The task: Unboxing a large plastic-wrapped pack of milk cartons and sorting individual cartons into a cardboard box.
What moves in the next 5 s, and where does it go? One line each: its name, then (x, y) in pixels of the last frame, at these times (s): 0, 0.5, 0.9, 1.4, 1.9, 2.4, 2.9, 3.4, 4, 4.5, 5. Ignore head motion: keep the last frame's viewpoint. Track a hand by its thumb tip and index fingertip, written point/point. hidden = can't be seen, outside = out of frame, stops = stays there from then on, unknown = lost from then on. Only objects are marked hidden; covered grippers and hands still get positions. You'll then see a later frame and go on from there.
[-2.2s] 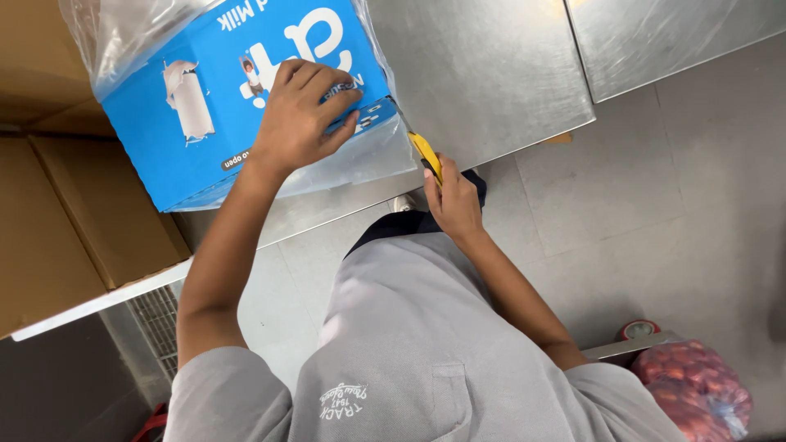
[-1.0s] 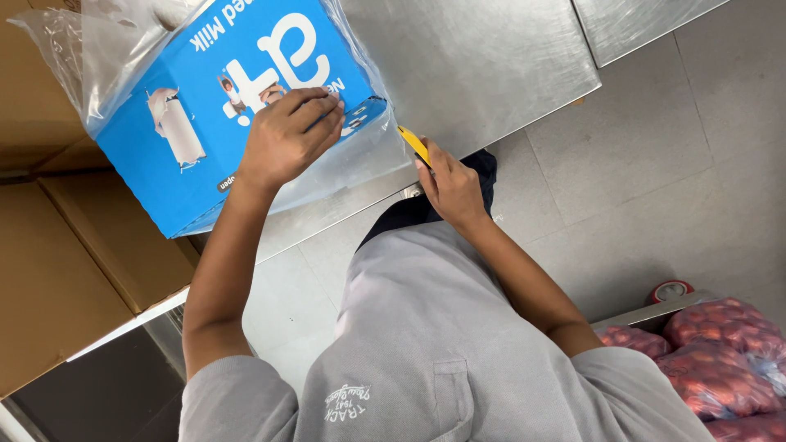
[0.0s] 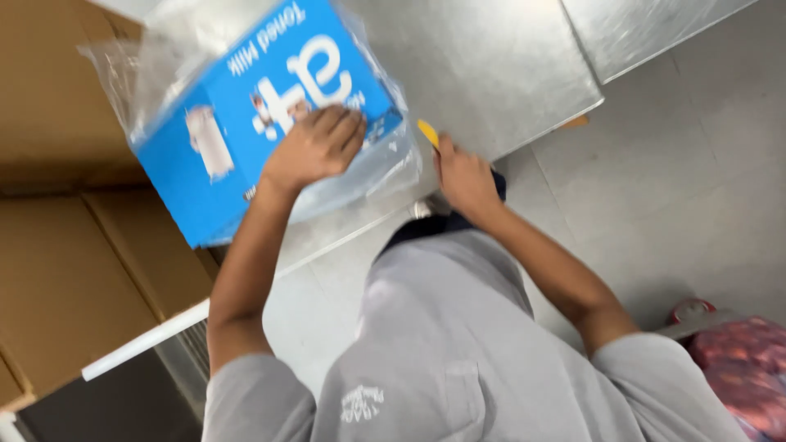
yellow utility knife: (429, 134) (437, 155) (430, 150) (421, 141) (416, 138) (416, 137) (418, 139) (419, 139) (423, 136) (459, 149) (450, 138)
blue Nestle milk case: (264, 123) (265, 110) (269, 112) (272, 107) (273, 111) (285, 113) stops
clear plastic wrap: (356, 178) (356, 178) (356, 178) (356, 178) (356, 178) (326, 189) (314, 196) (309, 198) (318, 198) (319, 191) (326, 185)
left hand: (349, 125)/(359, 112) (350, 114)/(357, 104) (356, 118)/(361, 107) (365, 119)/(363, 108) (366, 118)/(363, 108) (408, 167)/(403, 148) (392, 173)/(385, 143) (392, 169)/(386, 141) (388, 163)/(393, 140) (396, 155)/(401, 128) (403, 139)/(403, 122)
right hand: (435, 148)/(446, 141) (443, 171)/(451, 173) (431, 164)/(442, 155) (424, 158)/(435, 152) (418, 157)/(434, 153) (418, 157)/(432, 148) (419, 160)/(435, 157) (420, 162)/(433, 157) (423, 154)/(438, 154) (458, 166)/(465, 174) (454, 150)/(466, 144)

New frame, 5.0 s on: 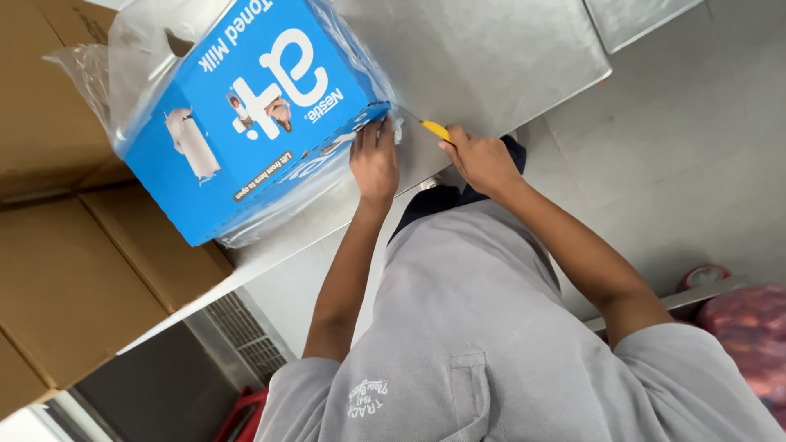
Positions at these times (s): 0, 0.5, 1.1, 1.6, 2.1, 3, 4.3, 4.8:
yellow utility knife: (437, 130) (441, 105) (453, 103) (441, 98) (453, 98) (432, 107) (461, 92) (449, 109)
clear plastic wrap: (307, 194) (315, 174) (320, 181) (324, 180) (326, 177) (324, 180) (358, 167) (334, 177)
left hand: (388, 135)/(386, 117) (398, 130)/(400, 118) (409, 136)/(411, 124) (408, 136)/(409, 124) (412, 141)/(413, 127) (411, 144)/(411, 129) (370, 74)/(376, 30) (356, 32)/(360, 21)
right hand: (442, 143)/(455, 136) (449, 118)/(459, 105) (462, 110)/(472, 98) (453, 110)/(460, 94) (464, 105)/(473, 94) (452, 115)/(455, 103) (473, 106)/(480, 109) (457, 130)/(460, 135)

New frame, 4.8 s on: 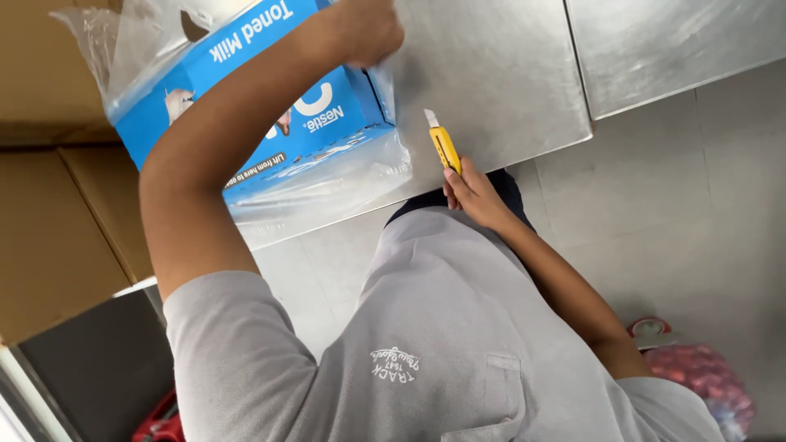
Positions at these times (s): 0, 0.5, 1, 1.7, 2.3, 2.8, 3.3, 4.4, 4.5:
yellow utility knife: (445, 147) (418, 150) (390, 176) (398, 185) (430, 171) (433, 162) (426, 149) (418, 177) (418, 177)
blue Nestle milk case: (258, 104) (219, 126) (203, 156) (228, 136) (287, 116) (287, 116) (287, 116) (286, 123) (292, 122)
clear plastic wrap: (325, 184) (312, 193) (332, 192) (332, 192) (332, 192) (336, 192) hidden (327, 189) (327, 189)
left hand: (372, 55)/(378, 46) (357, 68)/(354, 33) (269, 180)/(261, 155) (261, 172)/(268, 160) (309, 161)/(305, 149) (359, 93)/(378, 64) unknown
right hand: (448, 169)/(451, 173) (425, 168)/(419, 171) (413, 182)/(411, 178) (413, 192)/(422, 179) (431, 185)/(442, 169) (431, 180)/(440, 169) (425, 167)/(432, 158) (419, 172)/(410, 188) (419, 173)/(410, 187)

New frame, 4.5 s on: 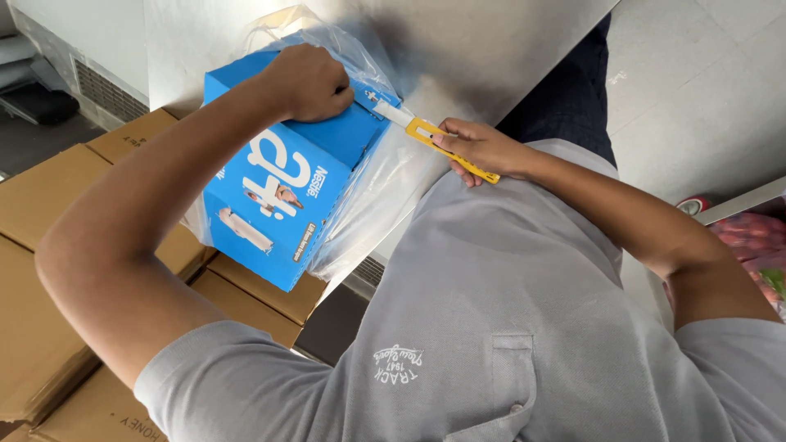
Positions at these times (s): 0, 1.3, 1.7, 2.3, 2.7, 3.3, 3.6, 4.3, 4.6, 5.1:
yellow utility knife: (438, 140) (429, 125) (363, 268) (314, 274) (293, 277) stops
blue Nestle milk case: (292, 166) hidden hidden hidden (263, 187) (296, 96) (292, 101) (239, 175) (230, 197) (247, 161)
clear plastic wrap: (378, 190) (378, 190) (378, 190) (378, 190) (375, 207) (415, 75) (303, 192) (359, 230) stops
right hand: (436, 136)/(439, 152) (468, 78)/(459, 63) (425, 208)/(401, 188) (364, 265)/(359, 239) (340, 175)/(355, 105) outside outside (176, 125)/(127, 80) (243, 198)/(214, 174) (225, 116)/(198, 81)

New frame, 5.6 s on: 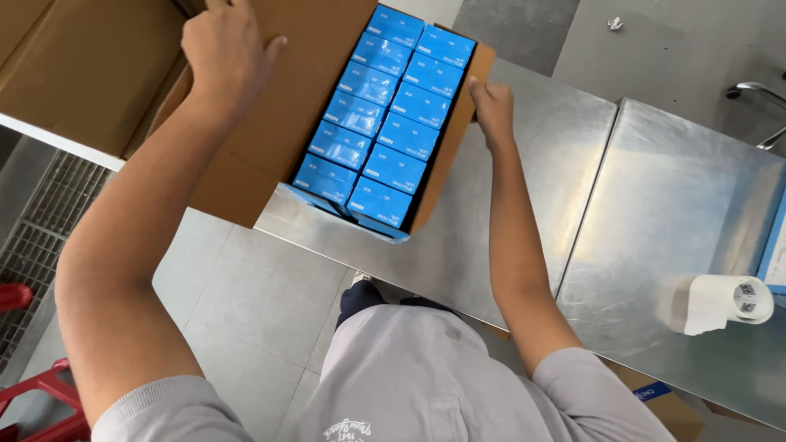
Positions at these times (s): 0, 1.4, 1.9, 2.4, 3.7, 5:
yellow utility knife: (213, 149) (213, 149) (213, 149) (209, 154) (581, 263) (525, 277)
blue Nestle milk case: (378, 123) (400, 137) (390, 143) stops
right hand: (470, 79)/(469, 107) (481, 98)/(488, 129) (499, 147)/(494, 170) (499, 175)/(496, 188) (543, 285)/(530, 264) (512, 299)/(495, 300)

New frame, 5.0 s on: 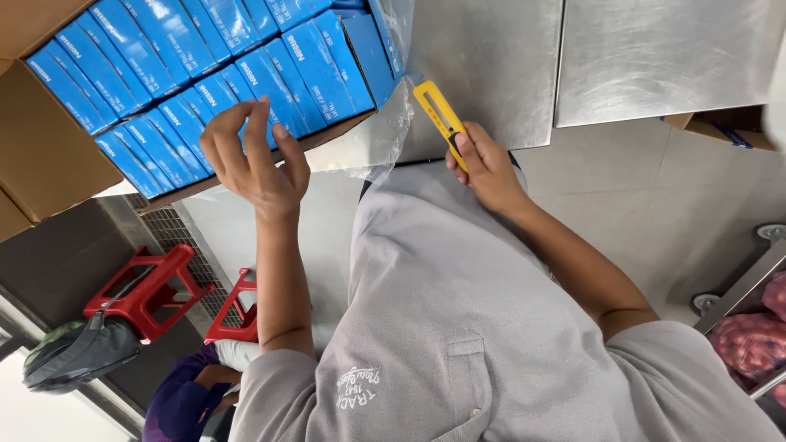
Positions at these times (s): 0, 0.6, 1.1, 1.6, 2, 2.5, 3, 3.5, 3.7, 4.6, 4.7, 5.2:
yellow utility knife: (442, 120) (420, 123) (410, 108) (424, 125) (404, 98) (392, 63) (393, 73) (395, 81) (398, 83) (421, 106) (426, 107) (422, 125)
blue Nestle milk case: (215, 86) (219, 89) (227, 79) (226, 83) (218, 83) (213, 75) (210, 72) (211, 83) (214, 84) (223, 89) (230, 89) (246, 86)
left hand: (274, 121)/(265, 100) (265, 107)/(265, 86) (273, 102)/(273, 83) (272, 109)/(276, 147) (273, 110)/(277, 148) (277, 112)/(279, 149) (275, 114)/(276, 153) (278, 116)/(278, 156) (281, 118)/(280, 157) (274, 112)/(277, 152) stops
right hand: (458, 137)/(445, 142) (426, 153)/(439, 128) (410, 145)/(429, 125) (426, 154)/(445, 157) (401, 126)/(425, 137) (409, 103)/(416, 93) (395, 107)/(415, 104) (397, 115)/(413, 114) (401, 115)/(414, 116) (431, 127)/(448, 124) (436, 125)/(448, 121) (424, 150)/(440, 144)

